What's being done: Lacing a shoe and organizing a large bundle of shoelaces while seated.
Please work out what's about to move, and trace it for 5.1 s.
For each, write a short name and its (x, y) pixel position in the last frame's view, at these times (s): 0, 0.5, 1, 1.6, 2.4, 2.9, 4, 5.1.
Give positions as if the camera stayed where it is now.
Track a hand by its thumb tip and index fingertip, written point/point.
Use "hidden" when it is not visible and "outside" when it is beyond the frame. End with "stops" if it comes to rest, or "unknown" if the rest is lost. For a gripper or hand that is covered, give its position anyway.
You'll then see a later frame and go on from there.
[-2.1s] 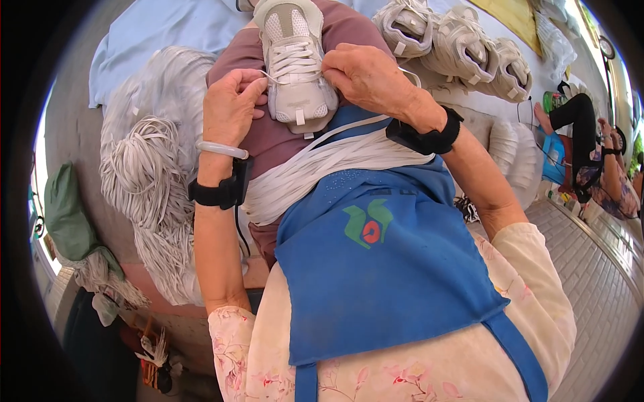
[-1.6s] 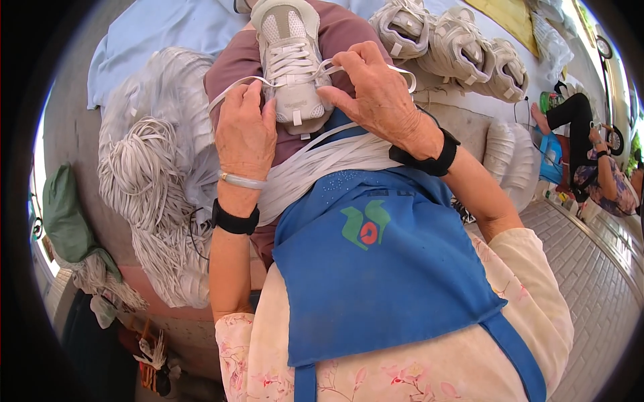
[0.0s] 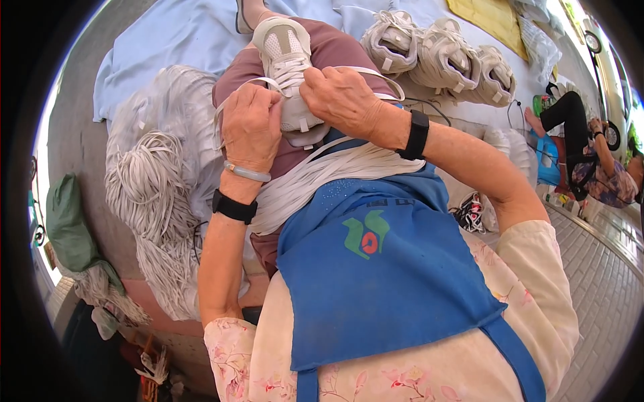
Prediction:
single flat white shoelace: (290, 72) (300, 84) (317, 83) (301, 83) (296, 93) (299, 95) (300, 99) (296, 93)
left hand: (278, 103)/(275, 98) (348, 199)/(347, 194) (378, 205)/(377, 198) (314, 157)/(329, 184) (340, 241)/(334, 255) (332, 254)/(326, 270) (384, 246)/(368, 257) (144, 173)/(149, 173)
right hand: (318, 100)/(316, 93) (340, 158)/(340, 152) (414, 147)/(402, 167) (358, 167)/(353, 177) (310, 155)/(315, 183) (326, 100)/(330, 95) (309, 128)/(294, 141) (388, 66)/(373, 67)

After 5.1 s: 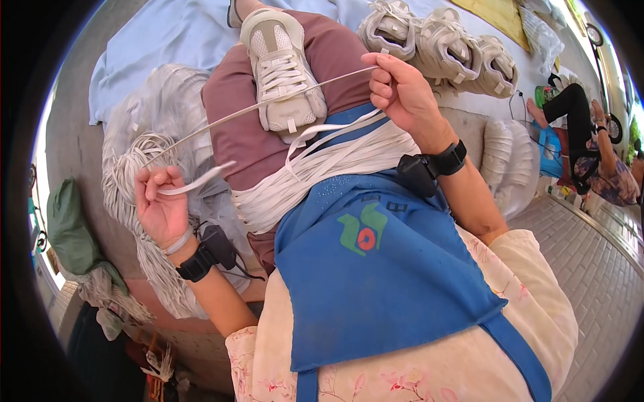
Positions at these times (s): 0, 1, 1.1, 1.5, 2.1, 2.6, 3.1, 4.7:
single flat white shoelace: (284, 90) (283, 88) (283, 88) (281, 85) (281, 78) (283, 76) (280, 78) (280, 82)
left hand: (136, 182)/(141, 181) (247, 133)/(245, 118) (251, 131)/(253, 123) (251, 113)/(253, 115) (251, 106)/(250, 106) (255, 98)/(255, 105) (253, 104)/(254, 107) (297, 111)/(305, 112)
right hand: (381, 57)/(365, 59) (345, 112)/(345, 105) (345, 107)/(347, 102) (291, 123)/(295, 120) (280, 112)/(284, 106) (275, 115)/(278, 105) (269, 117)/(274, 109) (325, 96)/(325, 94)

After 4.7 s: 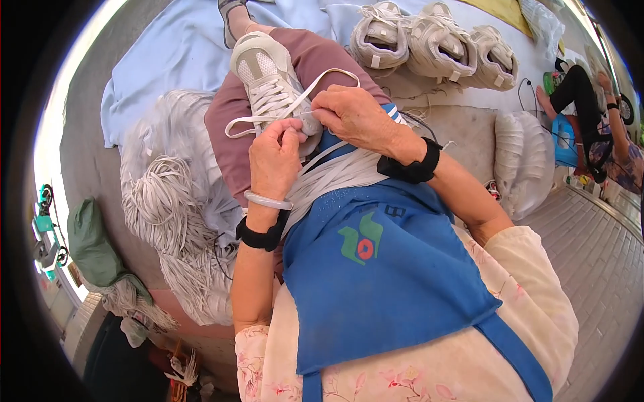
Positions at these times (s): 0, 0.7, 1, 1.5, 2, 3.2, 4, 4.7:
single flat white shoelace: (275, 103) (272, 100) (271, 101) (272, 99) (274, 98) (275, 111) (266, 118) (277, 113)
left hand: (294, 129)/(303, 128) (294, 122)/(293, 116) (296, 123)/(295, 112) (297, 124)/(297, 115) (297, 121)/(296, 116) (270, 235)/(272, 234) (189, 219)/(198, 215) (218, 133)/(217, 119)
right hand: (318, 112)/(318, 110) (311, 108)/(315, 106) (312, 103)/(319, 102) (314, 109)/(316, 106) (314, 125)/(314, 112) (295, 181)/(275, 166) (304, 173)/(297, 169) (323, 84)/(313, 81)

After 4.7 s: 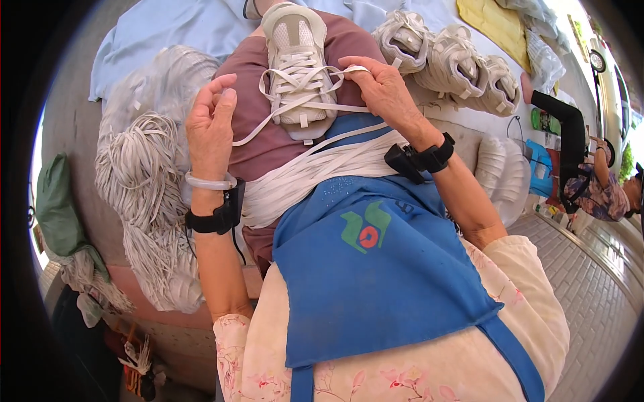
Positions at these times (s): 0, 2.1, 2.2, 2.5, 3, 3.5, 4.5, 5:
left hand: (231, 92)/(232, 78) (259, 124)/(264, 119) (260, 123)/(265, 118) (258, 110)/(263, 104) (259, 107)/(254, 104) (259, 105)/(252, 104) (266, 109)/(262, 104) (272, 116)/(263, 105)
right hand: (353, 70)/(340, 66) (356, 106)/(351, 100) (354, 104)/(350, 99) (347, 101)/(347, 97) (342, 98)/(339, 96) (340, 92)/(338, 90) (331, 101)/(333, 93) (327, 118)/(341, 106)

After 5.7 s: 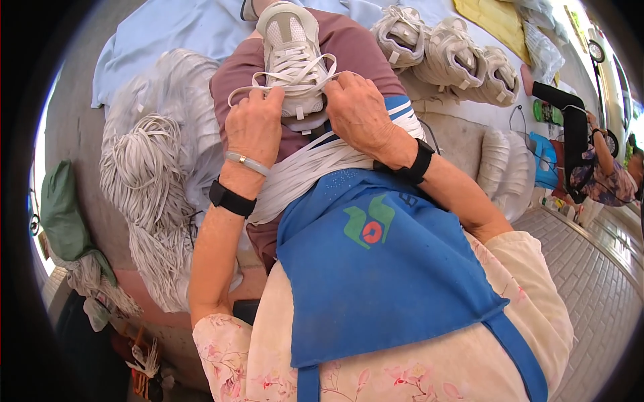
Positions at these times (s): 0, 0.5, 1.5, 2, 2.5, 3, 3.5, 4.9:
single flat white shoelace: (294, 70) (300, 64) (278, 75) (292, 71) (292, 79) (292, 71) (253, 61) (266, 37)
left hand: (269, 104)/(275, 99) (292, 88)/(288, 85) (250, 71)/(251, 57) (257, 88)/(257, 83) (312, 138)/(309, 122) (307, 124)/(307, 114) (266, 120)/(272, 103) (284, 97)/(276, 79)
right hand: (333, 104)/(334, 97) (330, 101)/(329, 94) (288, 61)/(289, 64) (323, 51)/(324, 49) (336, 98)/(337, 82) (345, 122)/(346, 104) (354, 159)/(355, 150) (348, 154)/(347, 151)

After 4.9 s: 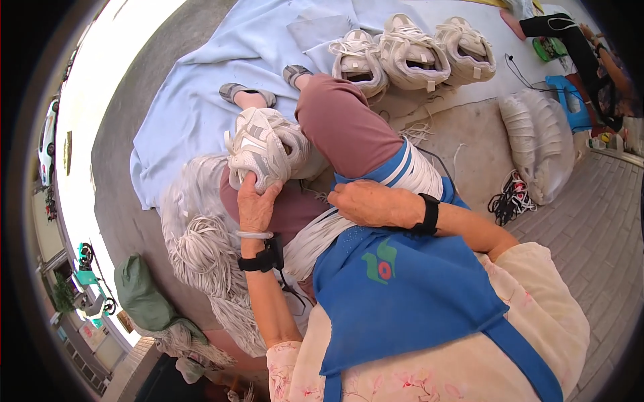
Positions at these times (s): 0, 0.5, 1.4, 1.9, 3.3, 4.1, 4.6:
beige and white sneaker: (266, 149) (269, 150) (284, 165) (299, 113) (357, 29) outside (554, 67)
single flat white shoelace: (241, 144) (251, 147) (255, 177) (254, 103) hidden hidden hidden
long bundle of white shoelaces: (324, 231) (324, 231) (324, 231) (342, 226) (204, 315) (238, 253) (278, 259)
left hand: (279, 183)/(268, 170) (292, 190)/(284, 175) (327, 213)/(305, 197) (327, 242)/(308, 208) (158, 363)/(160, 358) (161, 294)/(167, 295) (142, 366)/(144, 362)
right hand: (348, 207)/(346, 204) (344, 214)/(342, 210) (328, 187)/(306, 148) (347, 79)/(321, 73) (448, 14)/outside (577, 46)/outside (631, 150)/(613, 91)

